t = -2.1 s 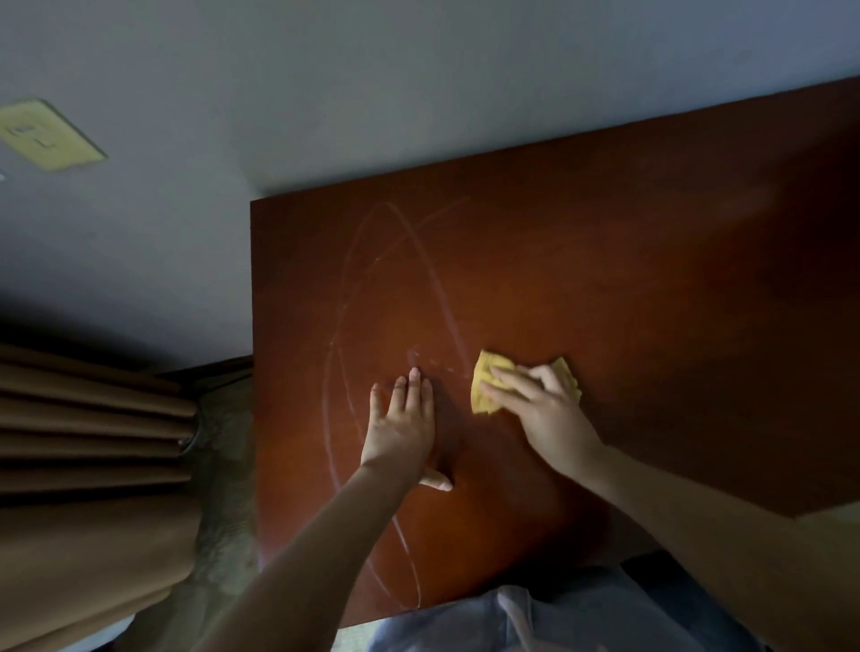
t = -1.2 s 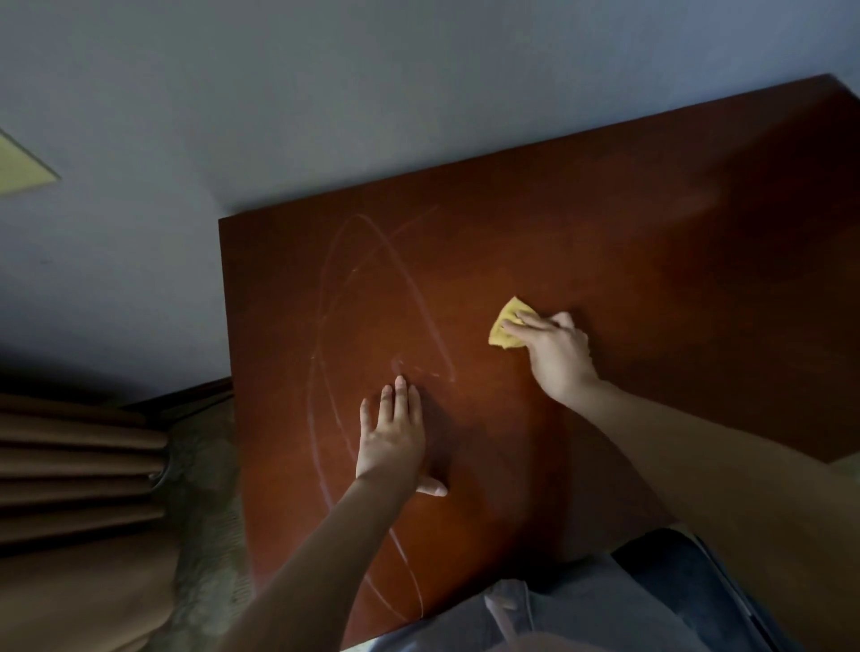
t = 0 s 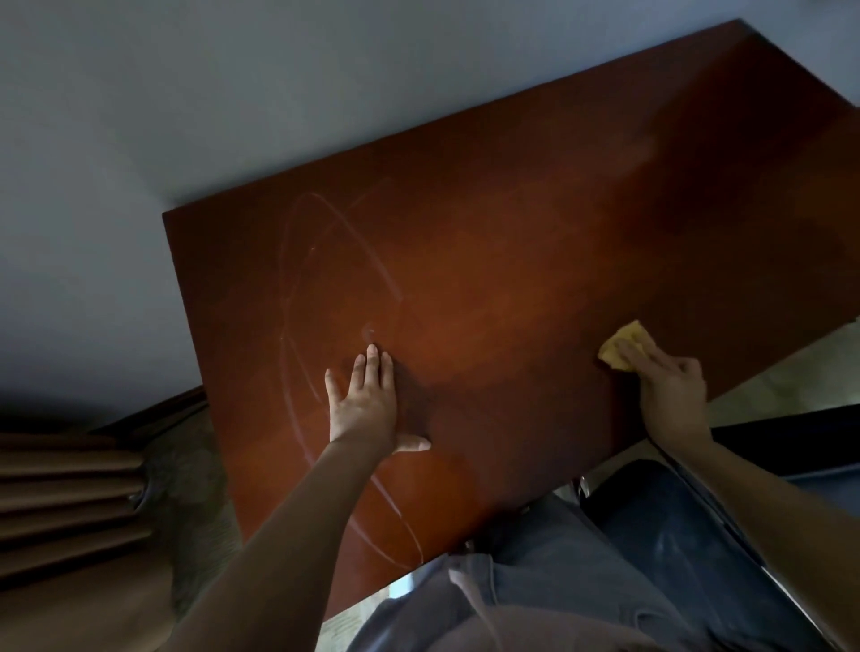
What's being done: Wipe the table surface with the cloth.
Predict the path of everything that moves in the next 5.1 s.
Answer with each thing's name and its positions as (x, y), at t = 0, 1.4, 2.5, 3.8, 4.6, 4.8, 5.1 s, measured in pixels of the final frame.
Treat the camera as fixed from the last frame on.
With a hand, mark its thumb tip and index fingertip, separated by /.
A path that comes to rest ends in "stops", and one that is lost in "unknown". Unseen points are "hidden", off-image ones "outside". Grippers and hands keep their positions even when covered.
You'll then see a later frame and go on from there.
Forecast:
yellow cloth: (634, 352) (393, 336) (489, 386) (402, 572) (311, 447) (317, 504) (382, 541)
left hand: (430, 444)/(379, 347) (363, 396)/(336, 352) (319, 438)/(264, 407) (286, 590)/(272, 461) (252, 520)/(226, 469) (236, 527)/(217, 478) (227, 537)/(222, 482)
right hand: (655, 381)/(625, 347) (407, 337)/(367, 344) (534, 388)/(471, 393) (426, 602)/(378, 593) (320, 459)/(271, 444) (343, 509)/(276, 517) (417, 543)/(357, 561)

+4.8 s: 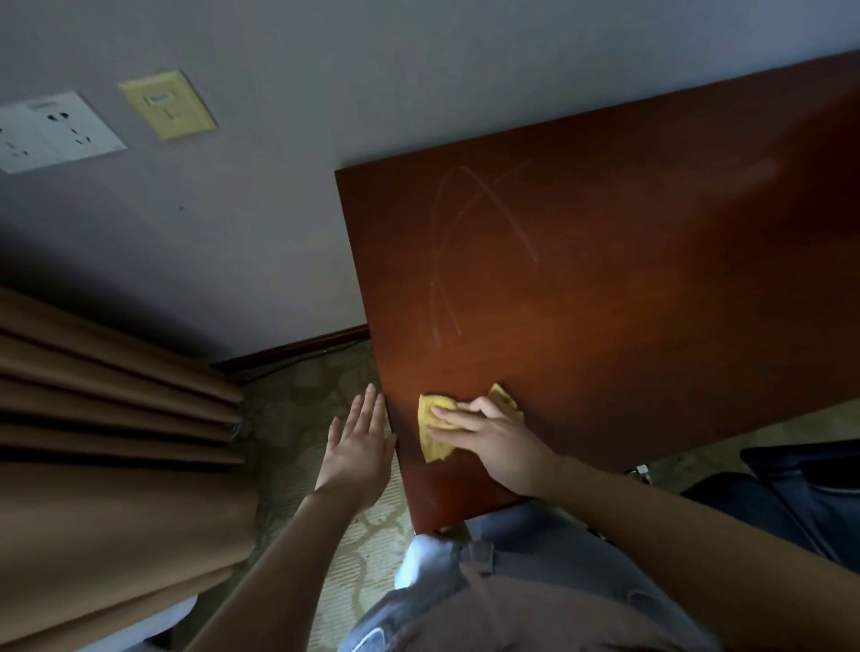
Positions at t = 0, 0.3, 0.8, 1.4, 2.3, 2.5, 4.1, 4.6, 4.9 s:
yellow cloth: (458, 422) (518, 462) (478, 337) (443, 470) (505, 303) (469, 272) (539, 229) (496, 232) (471, 234)
left hand: (390, 428)/(374, 386) (380, 435)/(376, 392) (367, 469)/(368, 416) (357, 442)/(357, 391) (464, 392)/(376, 321) stops
right hand: (479, 432)/(423, 426) (552, 469)/(494, 476) (496, 345)/(449, 328) (444, 496)/(406, 481) (526, 315)/(485, 300) (483, 284)/(446, 263) (539, 243)/(522, 214) unknown

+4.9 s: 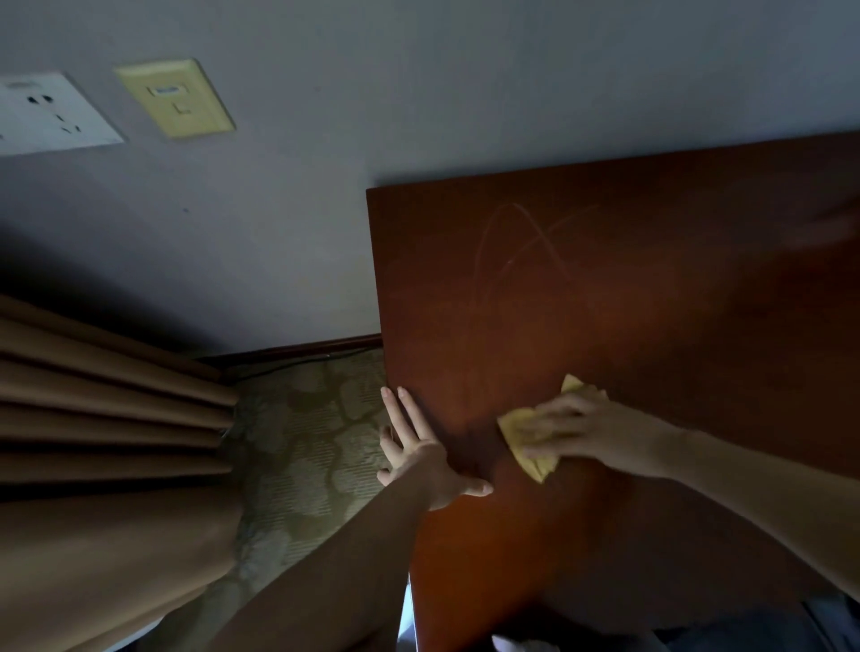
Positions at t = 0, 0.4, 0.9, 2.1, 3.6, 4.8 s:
yellow cloth: (519, 292) (479, 290) (415, 319) (605, 242) (539, 219) (549, 241)
left hand: (495, 491)/(399, 386) (495, 492)/(399, 390) (490, 490)/(397, 389) (483, 360)/(368, 324) stops

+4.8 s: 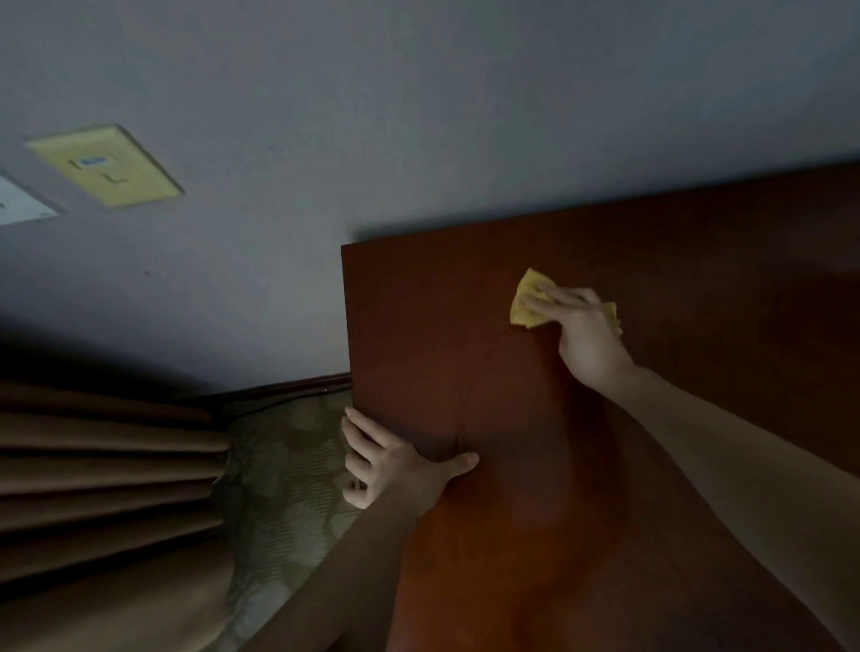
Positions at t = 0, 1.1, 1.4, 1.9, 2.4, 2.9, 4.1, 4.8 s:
yellow cloth: (551, 304) (404, 365) (502, 385) (500, 245) (436, 294) (444, 476) (683, 598) outside
left hand: (480, 451)/(341, 407) (477, 451)/(340, 408) (476, 452)/(341, 406) (475, 452)/(341, 407) (465, 434)/(344, 409) (400, 586)/(351, 506) outside/(379, 634) outside/(400, 630)
right hand: (575, 325)/(528, 291) (415, 378)/(366, 360) (522, 402)/(470, 375) (515, 258)/(479, 231) (447, 308)/(402, 282) (465, 494)/(400, 467) (700, 644)/(672, 586) outside

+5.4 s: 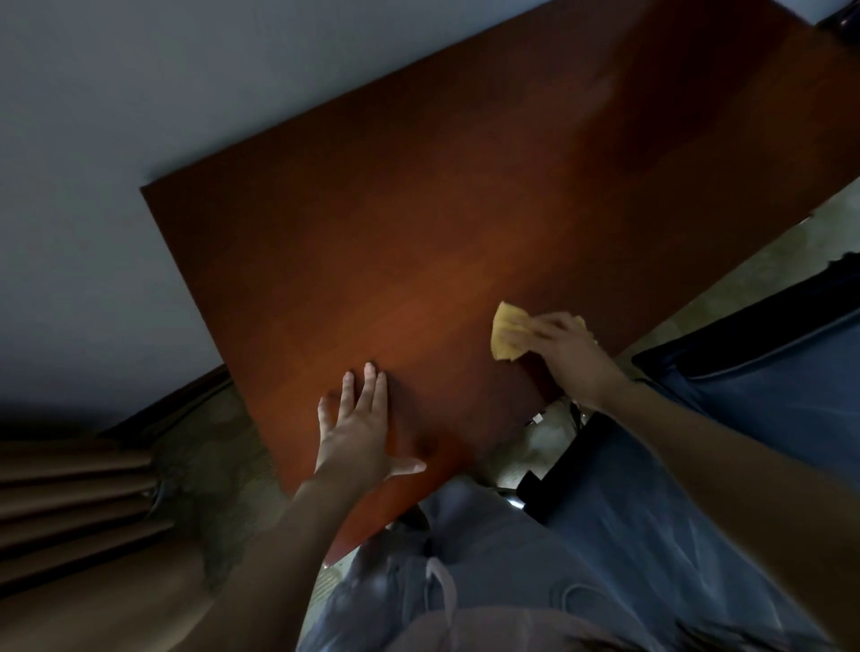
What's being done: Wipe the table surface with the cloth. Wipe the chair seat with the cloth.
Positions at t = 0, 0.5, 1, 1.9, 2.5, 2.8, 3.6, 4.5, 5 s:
yellow cloth: (524, 332) (460, 288) (509, 381) (551, 320) (378, 463) (333, 533) outside outside outside
left hand: (424, 461)/(376, 364) (421, 454)/(377, 365) (418, 456)/(379, 362) (383, 449)/(373, 375) (310, 502)/(320, 438) (281, 503)/(290, 450) outside outside outside
right hand: (557, 352)/(507, 332) (465, 307)/(436, 276) (522, 404)/(484, 387) (558, 342)/(537, 302) (364, 489)/(356, 452) (334, 563)/(307, 529) outside outside outside

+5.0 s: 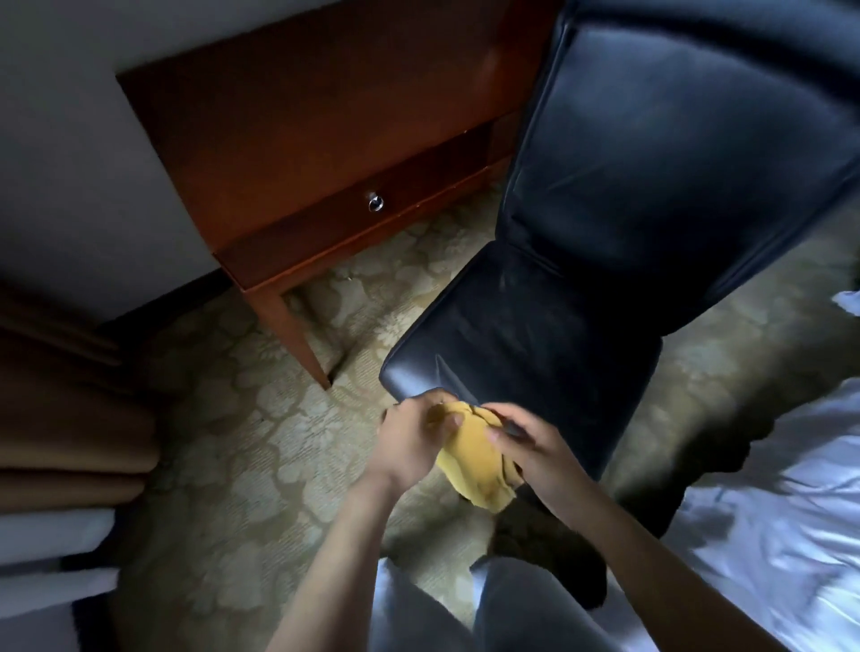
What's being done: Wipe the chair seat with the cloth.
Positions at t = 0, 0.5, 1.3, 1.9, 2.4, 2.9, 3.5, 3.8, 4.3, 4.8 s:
yellow cloth: (474, 454) (571, 421) (472, 368) (483, 395) (482, 433) (556, 407) (481, 439) (573, 453) (602, 394) (474, 402)
left hand: (460, 409)/(464, 409) (498, 399)/(487, 369) (421, 378)/(417, 359) (425, 384)/(416, 367) (440, 407)/(426, 388) (456, 423)/(437, 399) (468, 464)/(427, 419) stops
right hand: (484, 436)/(475, 414) (577, 401)/(601, 413) (452, 376)/(450, 361) (472, 404)/(464, 383) (479, 455)/(468, 433) (543, 410)/(544, 390) (480, 454)/(466, 435) (565, 462)/(562, 441) (588, 393)/(597, 379) (461, 413)/(453, 394)

